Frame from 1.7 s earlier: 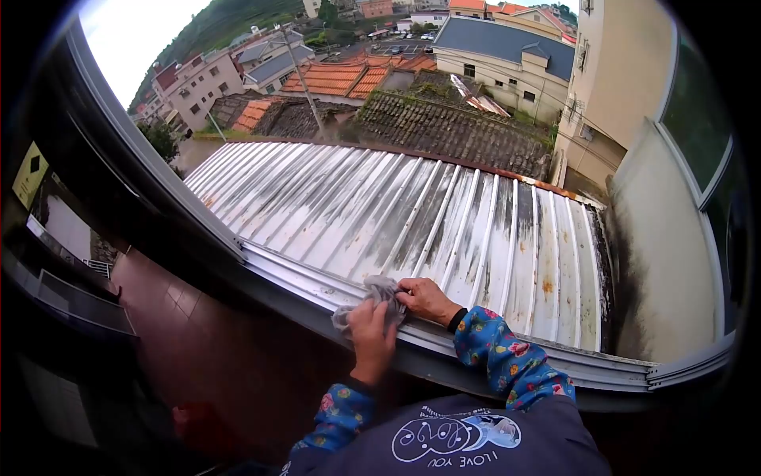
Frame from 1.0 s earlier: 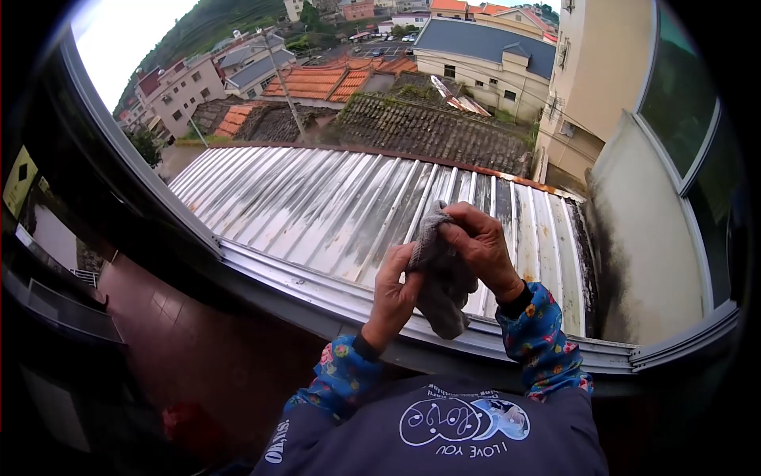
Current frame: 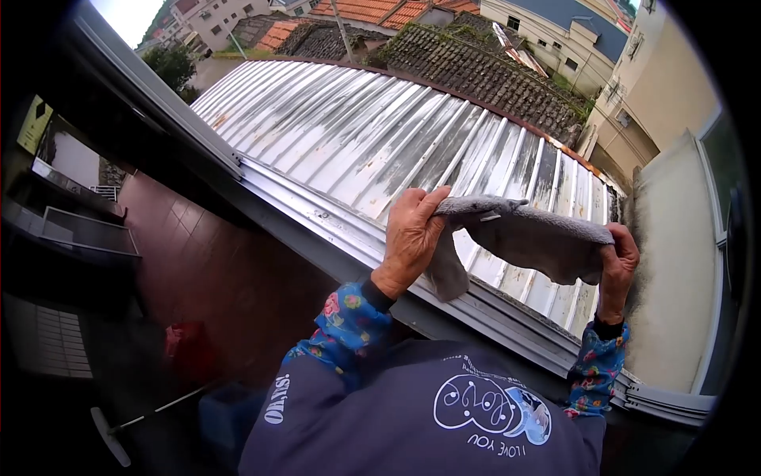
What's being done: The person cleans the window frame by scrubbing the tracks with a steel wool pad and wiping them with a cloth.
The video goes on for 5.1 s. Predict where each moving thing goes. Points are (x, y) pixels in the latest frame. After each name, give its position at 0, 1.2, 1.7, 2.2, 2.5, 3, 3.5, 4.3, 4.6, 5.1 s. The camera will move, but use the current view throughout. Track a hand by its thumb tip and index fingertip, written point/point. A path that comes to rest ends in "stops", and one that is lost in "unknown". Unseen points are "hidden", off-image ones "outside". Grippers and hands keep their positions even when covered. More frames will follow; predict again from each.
gray cleaning cloth: (523, 236) (317, 200) (319, 196) (322, 155) (333, 149) (332, 195) (341, 198) (335, 197) stops
left hand: (443, 215)/(448, 192) (277, 180)/(274, 172) (298, 189)/(295, 182) (219, 102)/(222, 103) (208, 114)/(210, 113) (253, 156)/(250, 153) (271, 181)/(270, 180) (269, 178)/(268, 175) (267, 178)/(271, 173) (277, 182)/(274, 163)
right hand: (600, 238)/(599, 232) (362, 241)/(358, 234) (365, 228)/(363, 222) (395, 167)/(392, 165) (433, 152)/(429, 153) (421, 200)/(419, 194) (424, 217)/(421, 209) (410, 199)/(408, 192) (409, 208)/(406, 199) (379, 222)/(376, 215)

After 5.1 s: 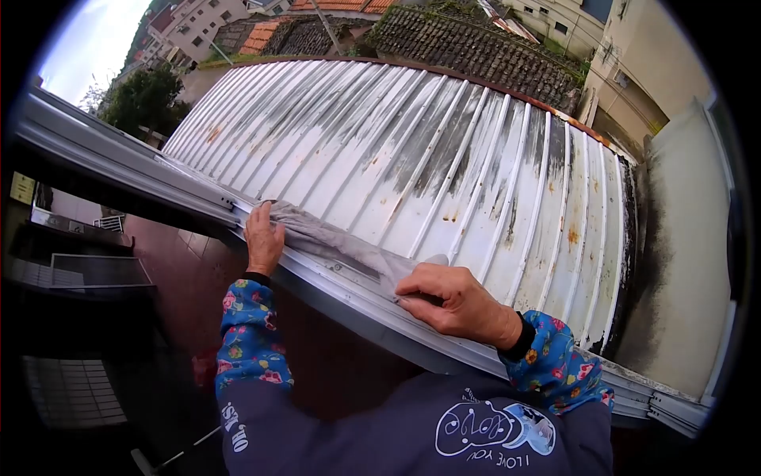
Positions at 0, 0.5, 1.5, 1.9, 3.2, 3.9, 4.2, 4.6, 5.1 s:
gray cleaning cloth: (347, 248) (295, 246) (300, 249) (312, 250) (538, 358) (584, 387) (597, 390) (615, 396) (632, 397)
left hand: (280, 226)/(272, 205) (432, 313)/(412, 277) (438, 327)/(418, 291) (431, 320)/(419, 293) (587, 409)/(581, 411) (599, 422)/(592, 423) (603, 425)/(597, 425) (616, 425)/(609, 425) (624, 427)/(620, 427)
right hand: (408, 306)/(404, 296) (273, 225)/(275, 214) (261, 211)/(257, 209) (264, 217)/(265, 214) (480, 319)/(479, 315) (568, 357)/(568, 353) (590, 368)/(589, 364) (619, 378)/(616, 374) (654, 367)/(650, 361)

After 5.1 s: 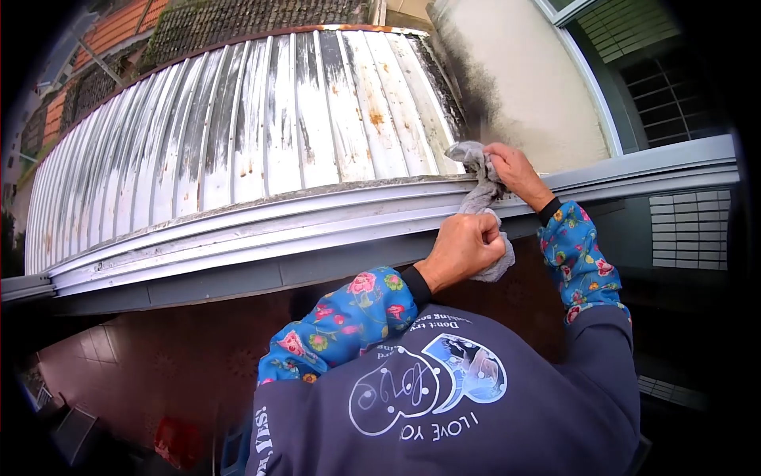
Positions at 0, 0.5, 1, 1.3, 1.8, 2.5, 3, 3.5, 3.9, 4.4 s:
gray cleaning cloth: (482, 200) (485, 186) (453, 178) (365, 203) (323, 217) (418, 224) (491, 223) (496, 221) (469, 229) (363, 136)
left hand: (497, 238)/(488, 241) (500, 242)/(493, 246) (495, 265)/(485, 268) (465, 289)/(453, 287) (422, 296)/(412, 296) (455, 288)/(446, 290) (486, 269)/(478, 270) (488, 269)/(479, 272) (477, 268)/(469, 269) (411, 251)/(395, 260)
right hand: (492, 155)/(482, 154) (517, 146)/(502, 140) (465, 93)/(453, 84) (288, 173)/(280, 168) (259, 207)/(260, 202) (371, 191)/(380, 182) (491, 180)/(494, 174) (481, 165)/(486, 163) (420, 193)/(419, 191) (371, 10)/(357, 16)

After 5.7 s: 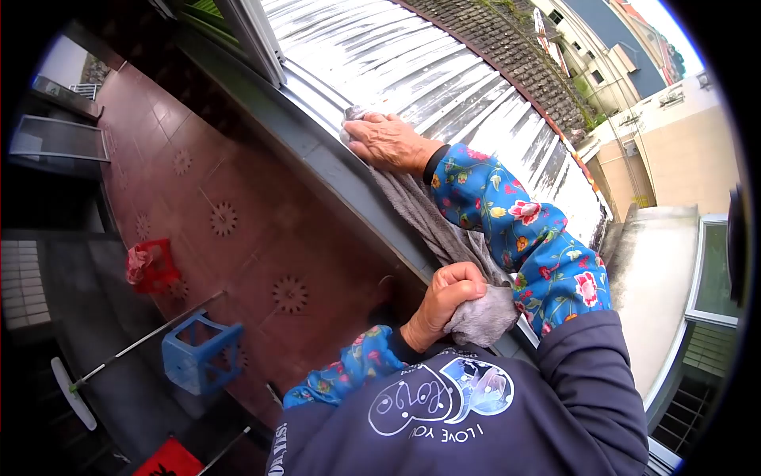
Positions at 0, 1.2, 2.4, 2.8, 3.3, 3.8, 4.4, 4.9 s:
gray cleaning cloth: (446, 238) (566, 399) (588, 416) (598, 400) (564, 386) (558, 386) (570, 364) (630, 369)
left hand: (480, 288)/(478, 295) (566, 410)/(563, 413) (568, 426)/(566, 428) (572, 410)/(571, 407) (561, 391)/(560, 393) (552, 380)/(547, 379) (573, 376)/(576, 374) (623, 356)/(618, 355)
right hand: (354, 148)/(350, 133) (552, 365)/(553, 350) (621, 421)/(626, 408) (649, 395)/(651, 383) (598, 364)/(601, 354) (597, 362)/(594, 358) (609, 352)/(608, 348) (687, 361)/(686, 363)

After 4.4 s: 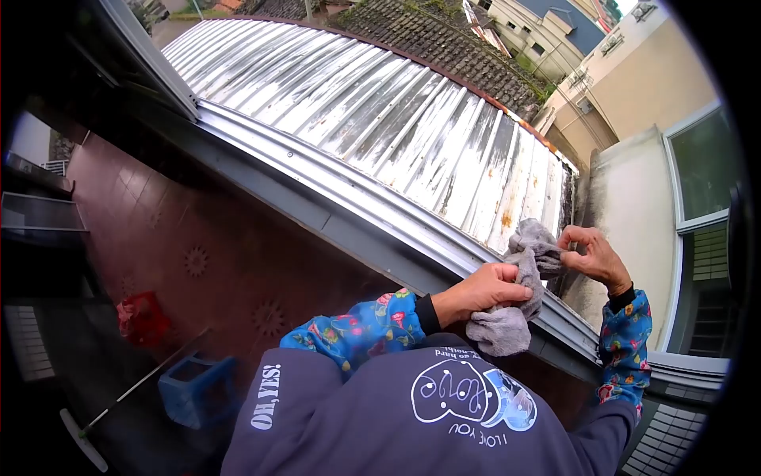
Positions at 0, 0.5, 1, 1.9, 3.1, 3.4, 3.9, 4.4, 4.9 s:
gray cleaning cloth: (523, 283) (582, 243) (596, 228) (337, 182) (421, 241) (471, 280) (534, 331) (567, 368) (579, 385)
left hand: (530, 293)/(535, 291) (563, 231)/(563, 238) (551, 302)/(565, 244) (316, 171)/(351, 156) (428, 234)/(459, 229) (486, 278)/(514, 288) (553, 331)/(561, 347) (583, 372)/(576, 391) (590, 392)/(581, 401)
right hand: (569, 256)/(567, 253) (663, 202)/(663, 203) (700, 168)/(702, 153) (265, 140)/(271, 128) (350, 179)/(352, 159) (409, 210)/(408, 189) (498, 266)/(497, 246) (558, 314)/(562, 295) (600, 340)/(604, 338)

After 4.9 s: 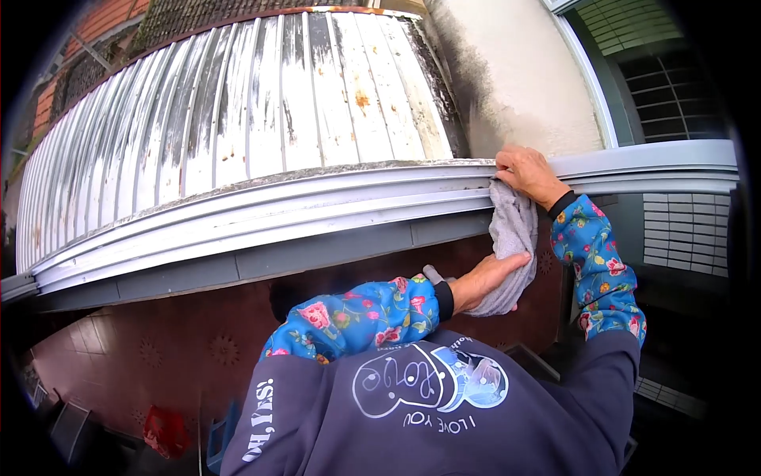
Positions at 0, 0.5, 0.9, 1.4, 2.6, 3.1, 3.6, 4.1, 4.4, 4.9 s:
gray cleaning cloth: (509, 244) (501, 254) (451, 215) (222, 210) (103, 291) (114, 307) (115, 309) (121, 316) (130, 310) (176, 296)
left hand: (527, 252)/(525, 261) (523, 273)/(513, 269) (478, 265)/(465, 239) (288, 256)/(296, 204) (96, 309)/(106, 282) (89, 318)/(96, 299) (89, 315)/(94, 301) (99, 325)/(94, 305) (108, 318)/(110, 296) (183, 321)/(181, 291)
right hand: (503, 169)/(508, 164) (504, 178)/(511, 186) (498, 122)/(484, 114) (156, 134)/(161, 128) (69, 253)/(71, 249) (77, 281)/(75, 275) (78, 283)/(77, 270) (71, 279)/(79, 267) (79, 275)/(87, 263) (120, 264)/(131, 249)

